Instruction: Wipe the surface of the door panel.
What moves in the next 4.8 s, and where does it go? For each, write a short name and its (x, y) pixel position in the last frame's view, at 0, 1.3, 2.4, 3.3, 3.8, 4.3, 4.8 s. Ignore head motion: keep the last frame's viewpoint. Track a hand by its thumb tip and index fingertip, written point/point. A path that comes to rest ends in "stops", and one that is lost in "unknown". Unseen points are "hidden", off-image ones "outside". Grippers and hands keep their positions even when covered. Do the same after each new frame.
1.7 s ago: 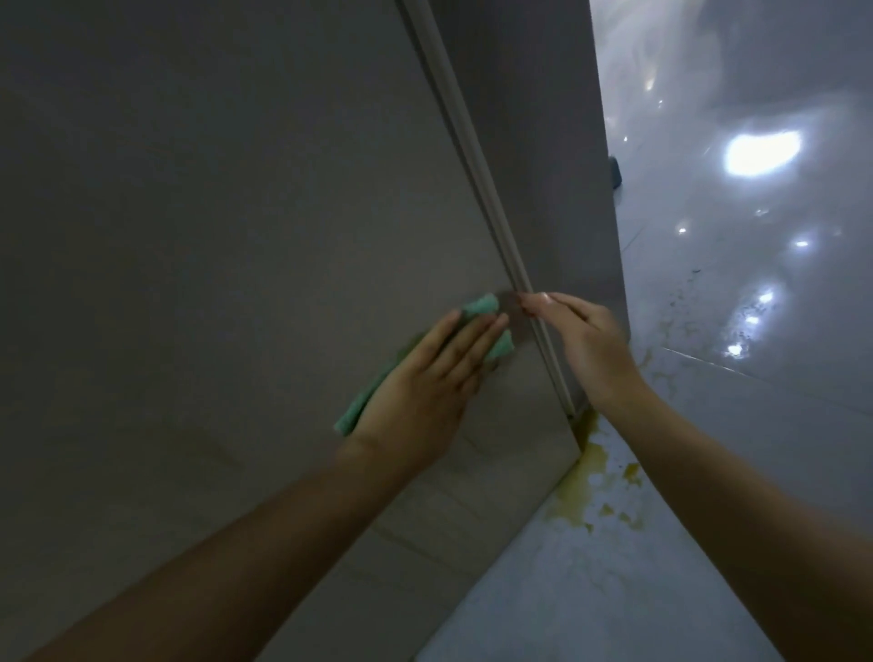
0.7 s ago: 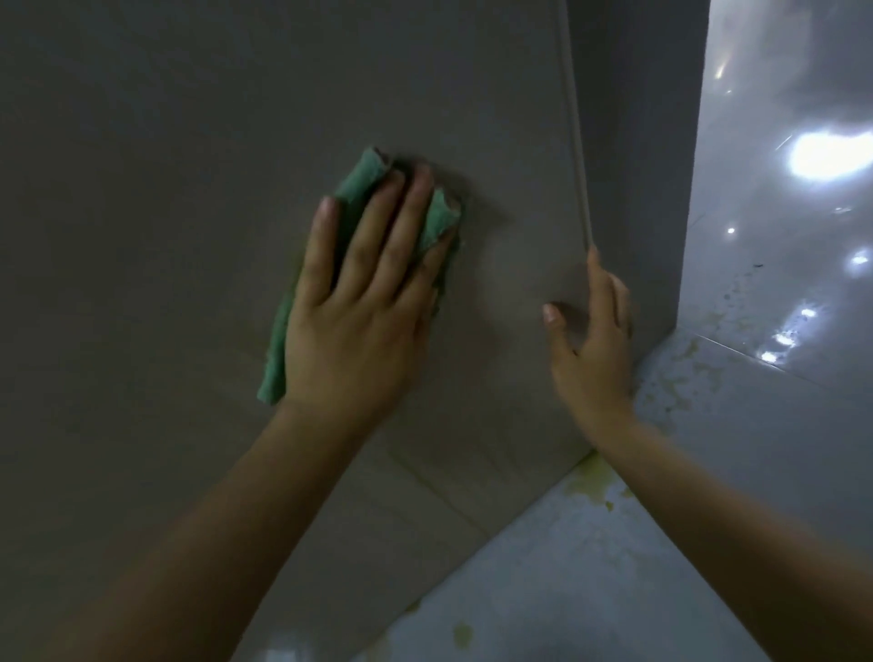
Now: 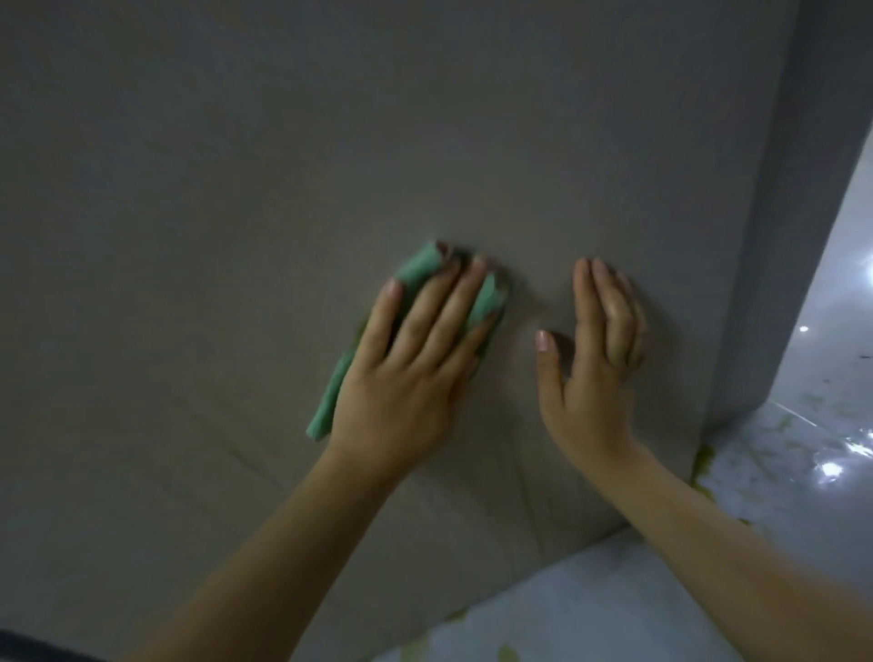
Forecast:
green and pink cleaning cloth: (409, 328) (191, 366) outside outside outside outside outside
left hand: (461, 345)/(483, 282) (265, 357)/(243, 286) outside outside outside outside outside
right hand: (548, 325)/(588, 267) (425, 388)/(430, 313) (162, 384)/(119, 295) outside outside outside outside

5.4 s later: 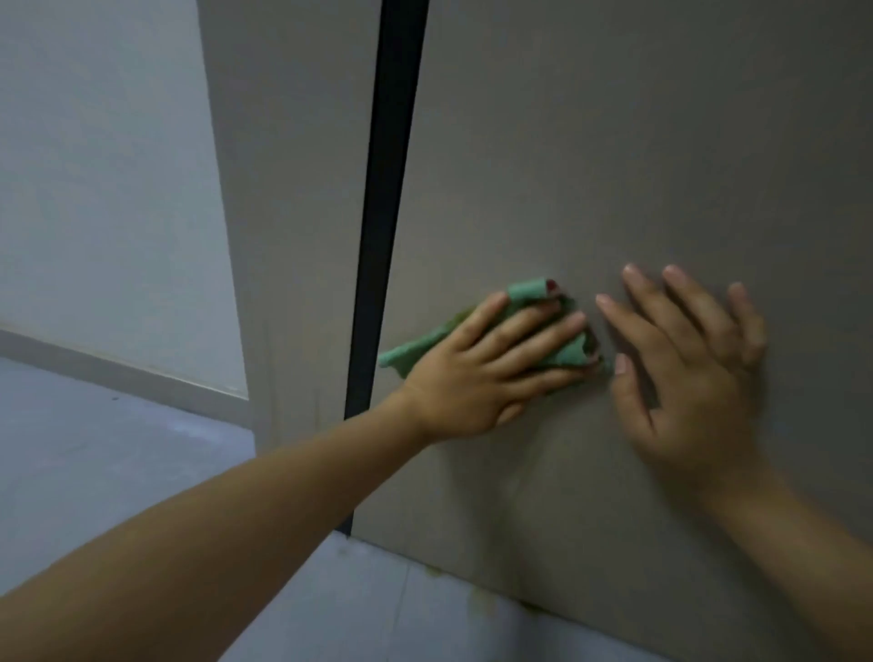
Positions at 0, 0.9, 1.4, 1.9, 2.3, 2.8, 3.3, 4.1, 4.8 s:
green and pink cleaning cloth: (498, 332) (539, 422) (627, 313) (570, 361) (559, 272) (505, 262) (528, 296) (542, 283) (461, 143)
left hand: (534, 380)/(577, 345) (553, 443)/(604, 429) (679, 359)/(731, 310) (599, 395)/(650, 368) (570, 290)/(608, 205) (520, 270)/(558, 190) (539, 246)/(582, 176) (547, 187)/(619, 146) (290, 193)/(272, 110)
right hand: (624, 341)/(610, 287) (708, 362)/(690, 305) (846, 349)/(844, 285) (815, 398)/(796, 330) (663, 374)/(672, 292) (492, 348)/(503, 265) (550, 321)/(559, 267) (532, 325)/(547, 256) (389, 215)/(349, 157)

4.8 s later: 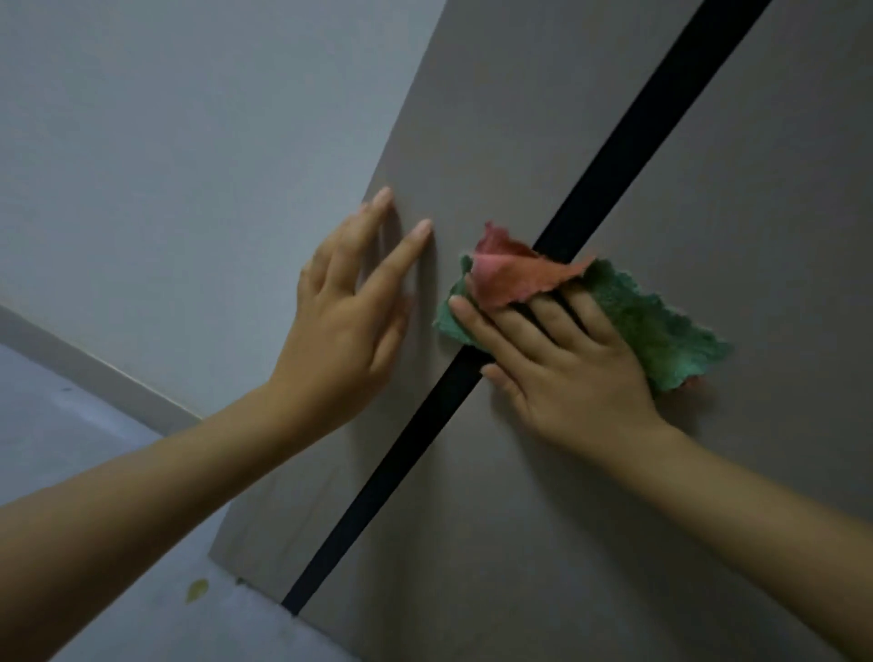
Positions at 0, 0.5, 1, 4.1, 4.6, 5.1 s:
green and pink cleaning cloth: (580, 311) (482, 317) (445, 388) (292, 558) hidden hidden
left hand: (402, 296)/(412, 221) (350, 326)/(345, 273) (314, 348)/(338, 320) (274, 484)/(282, 449) (286, 494)/(268, 464) (317, 515)/(238, 510)
right hand: (488, 343)/(469, 283) (439, 357)/(386, 326) (403, 421)/(367, 392) (300, 577)/(245, 550) unknown

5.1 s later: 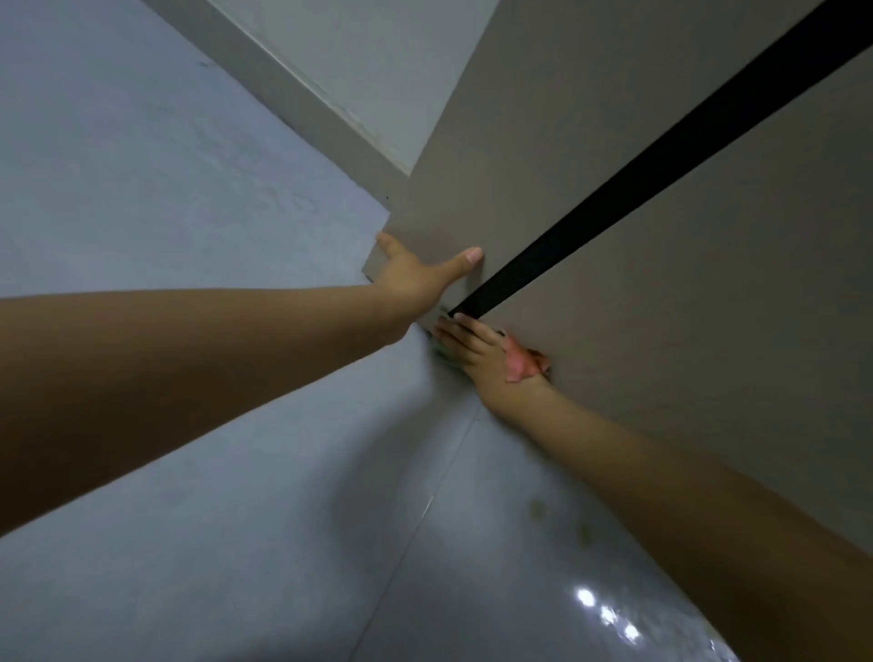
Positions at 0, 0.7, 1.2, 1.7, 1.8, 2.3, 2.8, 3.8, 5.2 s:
green and pink cleaning cloth: hidden (568, 407) (577, 399) (587, 390) (620, 387) (669, 370) (690, 333) (696, 317) (707, 404)
left hand: (485, 246)/(390, 230) (520, 267)/(425, 249) (544, 270)/(441, 244) (549, 268)/(427, 249) (555, 270)/(431, 252) (515, 256)/(425, 255) (493, 254)/(433, 251) (518, 240)/(435, 247) (592, 286)/(504, 300)

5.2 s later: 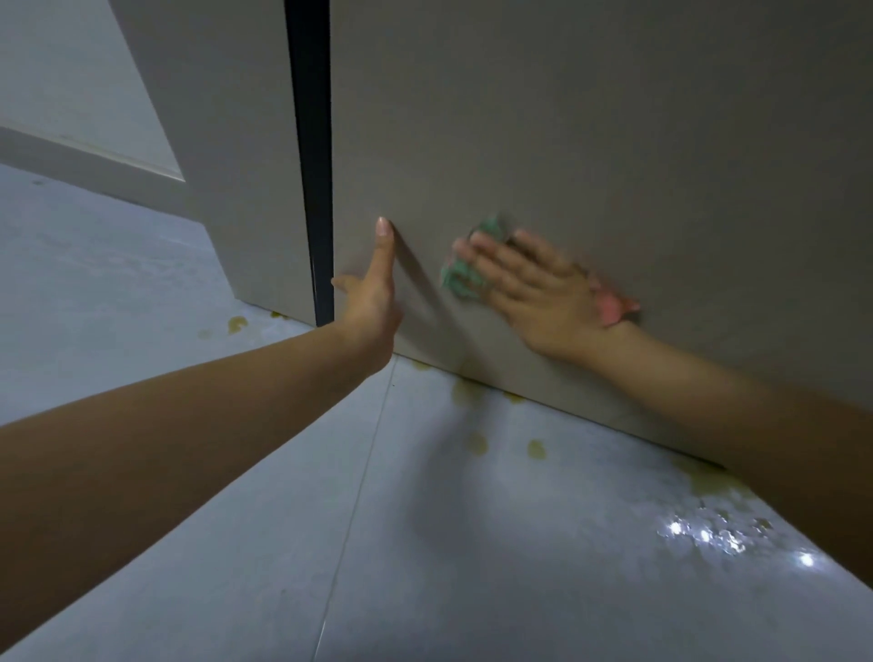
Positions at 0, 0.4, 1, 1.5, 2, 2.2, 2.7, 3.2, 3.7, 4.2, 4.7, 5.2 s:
green and pink cleaning cloth: (529, 276) (561, 287) (527, 376) (526, 376) (559, 385) (539, 375) (568, 386) (602, 376) (647, 303) (642, 332) (650, 308) (809, 279)
left hand: (386, 218)/(355, 268) (389, 221)/(399, 279) (410, 244)/(353, 291) (430, 272)/(368, 306) (446, 270)/(379, 303) (445, 266)/(386, 307) (466, 285)/(397, 315) (505, 271)/(447, 305) (524, 242)/(485, 288) (546, 241)/(498, 274) (562, 270)/(488, 299) (636, 319)/(672, 223)
right hand: (512, 273)/(466, 247) (542, 292)/(493, 267) (502, 383)/(469, 377) (504, 387)/(469, 369) (533, 390)/(495, 388) (527, 372)/(497, 338) (562, 384)/(518, 373) (595, 376)/(550, 362) (651, 315)/(611, 265) (634, 335)/(610, 292) (621, 305)/(648, 261) (807, 262)/outside

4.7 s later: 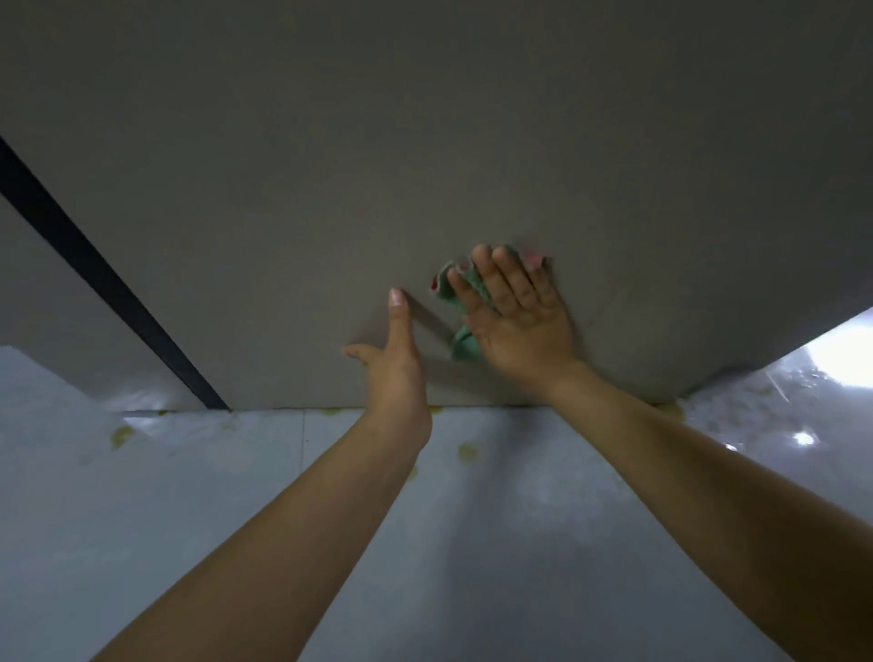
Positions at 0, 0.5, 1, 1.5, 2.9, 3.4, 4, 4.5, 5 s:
green and pink cleaning cloth: (484, 298) (590, 234) (668, 265) (695, 299) (609, 372) (599, 377) (587, 384) (527, 374) (487, 387)
left hand: (395, 286)/(357, 329) (460, 316)/(444, 223) (634, 210)/(706, 177) (674, 205)/(759, 168) (739, 293)/(754, 275) (722, 290)/(762, 275) (720, 297)/(747, 279) (578, 284)/(645, 275) (582, 282)/(639, 274)
right hand: (468, 299)/(454, 259) (581, 220)/(632, 170) (636, 262)/(680, 239) (711, 292)/(734, 296) (637, 363)/(638, 375) unknown

